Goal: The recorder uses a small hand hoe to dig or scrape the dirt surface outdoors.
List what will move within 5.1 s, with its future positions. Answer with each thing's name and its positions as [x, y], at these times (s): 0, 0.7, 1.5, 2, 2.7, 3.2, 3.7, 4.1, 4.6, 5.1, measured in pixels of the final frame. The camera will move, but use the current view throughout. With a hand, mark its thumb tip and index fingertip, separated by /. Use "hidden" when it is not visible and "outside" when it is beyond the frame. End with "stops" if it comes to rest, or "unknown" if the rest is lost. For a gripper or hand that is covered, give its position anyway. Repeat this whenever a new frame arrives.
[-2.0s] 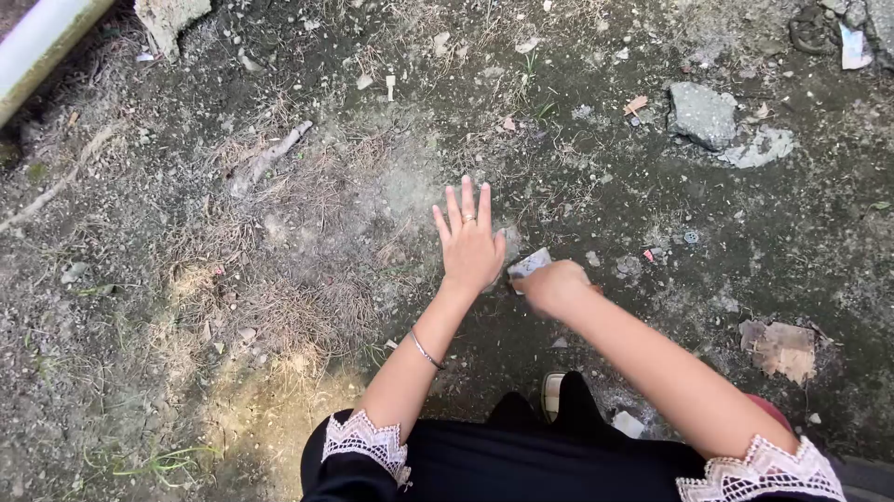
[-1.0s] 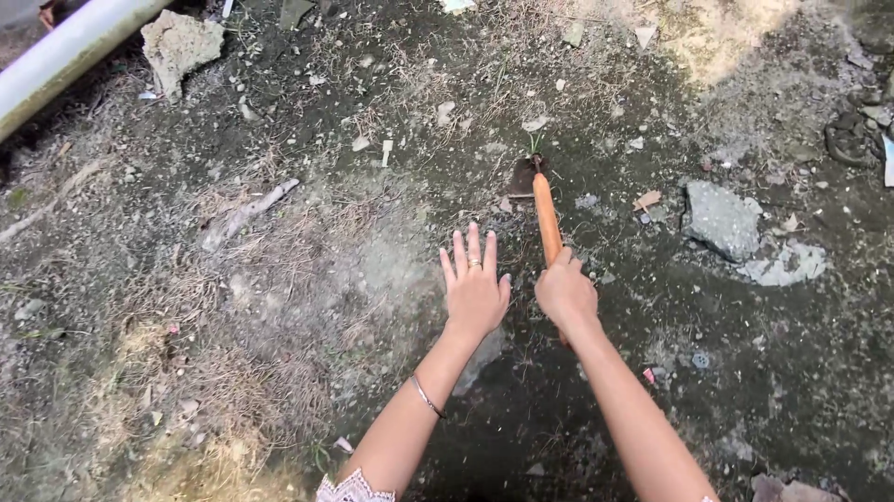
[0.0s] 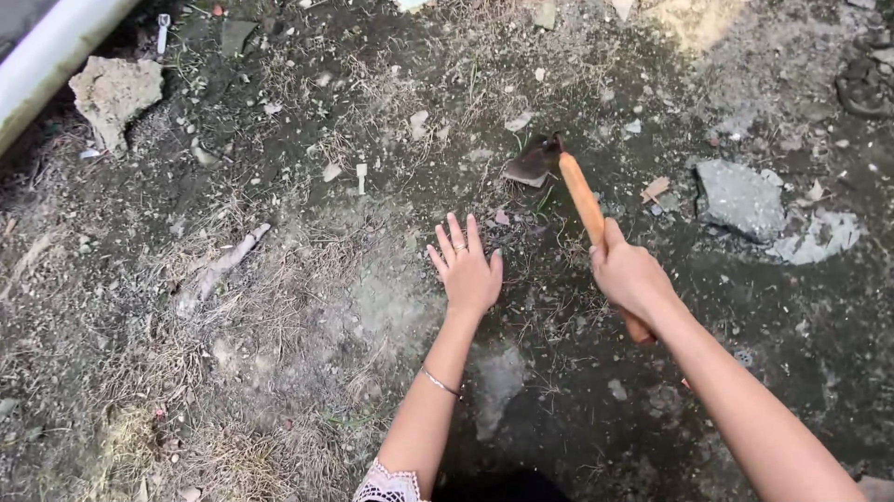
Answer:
small hand hoe with wooden handle: [587, 212] [590, 238] [577, 251] [579, 242] [578, 242] [568, 253] [577, 243] [583, 241] [580, 247] [589, 272]
left hand: [498, 254]/[466, 216] [502, 267]/[472, 231] [503, 266]/[471, 229] [505, 269]/[472, 231] [506, 269]/[474, 232] [506, 272]/[475, 235] [507, 271]/[475, 235] [508, 272]/[477, 235] stops
right hand: [596, 246]/[607, 227] [603, 278]/[621, 241] [592, 289]/[604, 254] [592, 288]/[606, 251] [593, 288]/[608, 250] [587, 301]/[594, 259] [593, 296]/[605, 258] [594, 291]/[610, 252] [593, 293]/[609, 255] [610, 316]/[617, 278]

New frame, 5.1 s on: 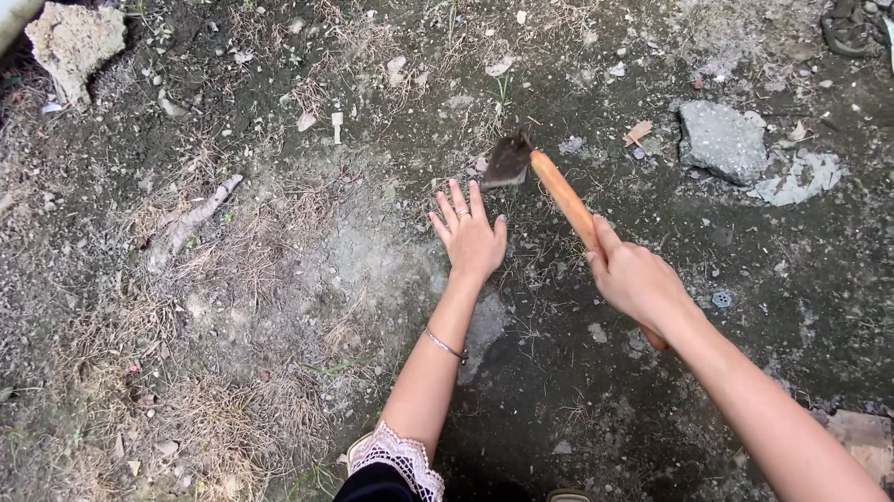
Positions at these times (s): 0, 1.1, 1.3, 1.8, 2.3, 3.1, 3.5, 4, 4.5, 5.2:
small hand hoe with wooden handle: [574, 212] [566, 200] [564, 187] [562, 200] [565, 194] [566, 195] [570, 187] [575, 193] [577, 203] [538, 143]
left hand: [501, 220]/[468, 182] [492, 222]/[458, 185] [492, 221]/[458, 184] [492, 221]/[457, 185] [494, 222]/[460, 185] [492, 220]/[459, 184] [491, 221]/[456, 184] [491, 220]/[455, 184] [481, 220]/[445, 186] [497, 175]/[464, 137]
right hand: [594, 254]/[602, 218] [581, 237]/[591, 198] [578, 233]/[591, 196] [576, 243]/[586, 207] [580, 240]/[593, 201] [582, 235]/[595, 196] [586, 228]/[599, 191] [594, 241]/[605, 199] [603, 253]/[608, 209] [541, 181]/[565, 149]

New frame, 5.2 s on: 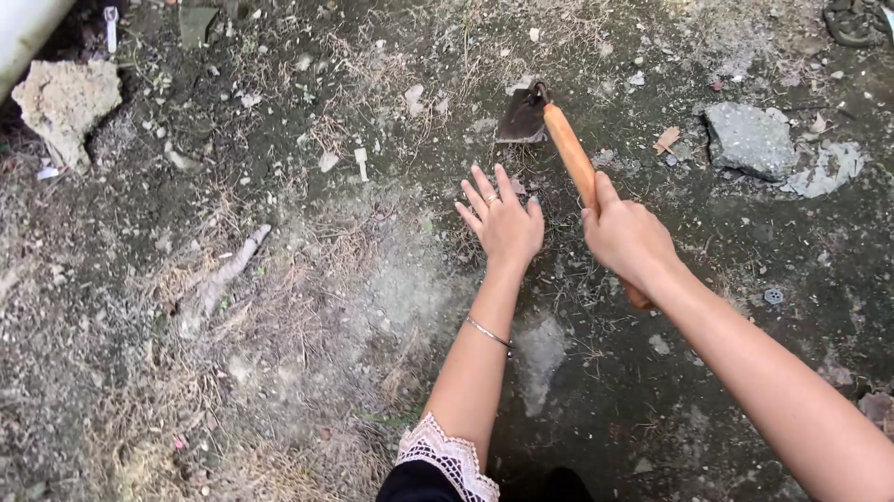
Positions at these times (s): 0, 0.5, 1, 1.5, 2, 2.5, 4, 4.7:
small hand hoe with wooden handle: [580, 169] [593, 163] [584, 122] [575, 135] [570, 135] [576, 116] [574, 134] [579, 122]
left hand: [531, 201]/[493, 166] [547, 206]/[509, 172] [513, 203]/[474, 174] [514, 198]/[473, 170] [514, 203]/[472, 176] [504, 204]/[460, 176] [487, 204]/[443, 178] [495, 203]/[451, 174]
right hand: [590, 208]/[606, 171] [604, 203]/[619, 162] [601, 157]/[606, 120] [600, 166]/[595, 129] [600, 162]/[589, 126] [600, 144]/[598, 107] [597, 166]/[599, 126] [604, 156]/[605, 118]

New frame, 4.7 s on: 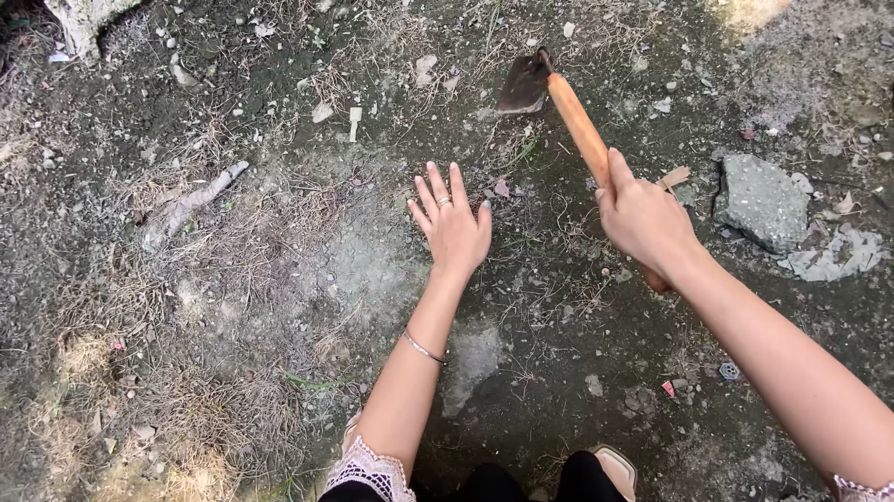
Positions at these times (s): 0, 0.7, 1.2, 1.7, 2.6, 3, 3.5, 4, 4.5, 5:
small hand hoe with wooden handle: [590, 146] [584, 173] [581, 145] [592, 156] [578, 142] [574, 149] [573, 151] [578, 156] [585, 164] [588, 175]
right hand: [604, 190]/[619, 149] [596, 211]/[609, 174] [595, 197]/[614, 152] [594, 204]/[613, 165] [595, 198]/[613, 152] [586, 205]/[600, 160] [586, 208]/[599, 164] [591, 207]/[605, 167] [596, 208]/[609, 170] [600, 207]/[609, 174]

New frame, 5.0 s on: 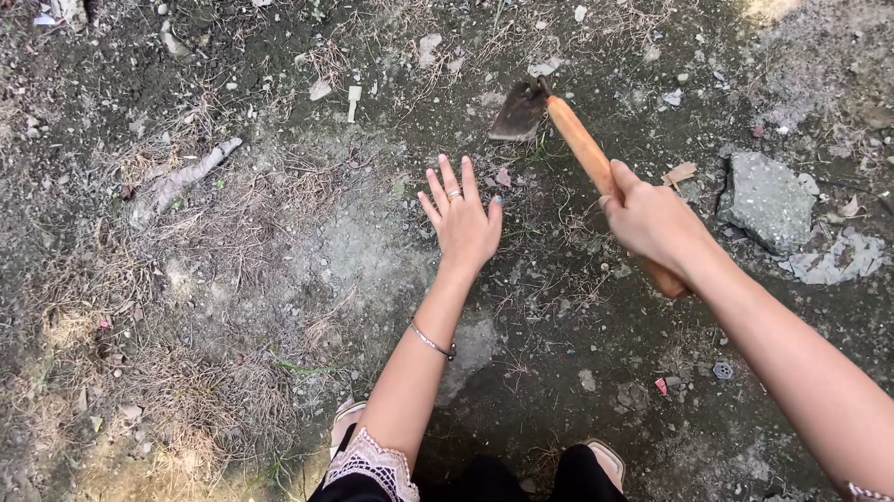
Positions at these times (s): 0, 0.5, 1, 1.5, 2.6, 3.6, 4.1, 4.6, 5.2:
small hand hoe with wooden handle: [595, 165] [597, 176] [596, 182] [571, 170] [564, 161] [581, 182] [582, 199] [531, 206] [550, 201]
left hand: [496, 201]/[460, 158] [498, 198]/[463, 155] [502, 196]/[468, 154] [491, 206]/[458, 165] [479, 208]/[443, 171] [477, 208]/[440, 171] [459, 238]/[421, 203] [454, 240]/[416, 206] [455, 230]/[417, 197]
right hand: [606, 199]/[617, 164] [620, 224]/[627, 177] [622, 232]/[630, 188] [597, 224]/[602, 175] [587, 210]/[591, 165] [618, 239]/[619, 193] [642, 233]/[623, 199] [579, 232]/[557, 204] [595, 228]/[578, 198]

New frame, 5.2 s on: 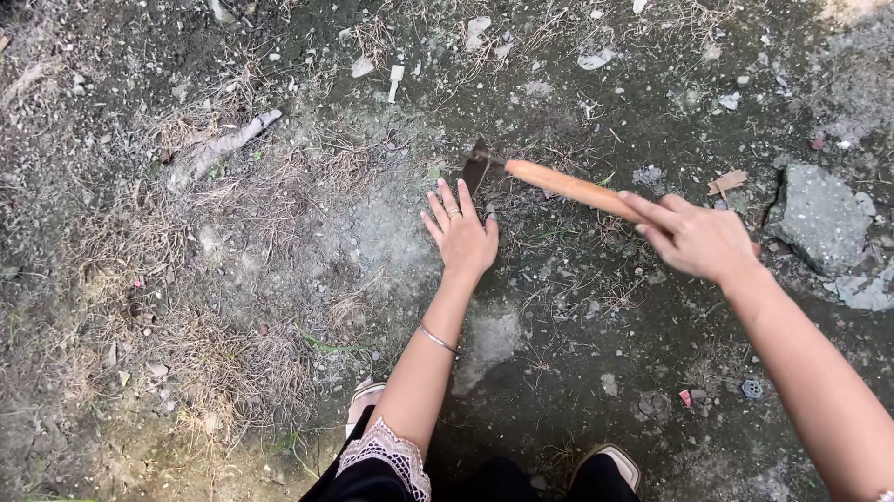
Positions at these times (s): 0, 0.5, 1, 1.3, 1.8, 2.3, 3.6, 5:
small hand hoe with wooden handle: [594, 195] [681, 199] [663, 228] [678, 204] [653, 272] [656, 233] [763, 25] outside
left hand: [491, 217]/[455, 180] [491, 216]/[455, 177] [513, 213]/[479, 172] [536, 211]/[503, 169] [559, 217]/[532, 171] [572, 209]/[542, 163] [671, 79]/[653, 11] [685, 11]/outside
right hand: [639, 227]/[623, 194] [740, 241]/[723, 207] [705, 275]/[699, 235] [701, 268]/[712, 228] [665, 347]/[681, 299] [657, 304]/[684, 258] [739, 89]/[786, 43] [740, 12]/outside

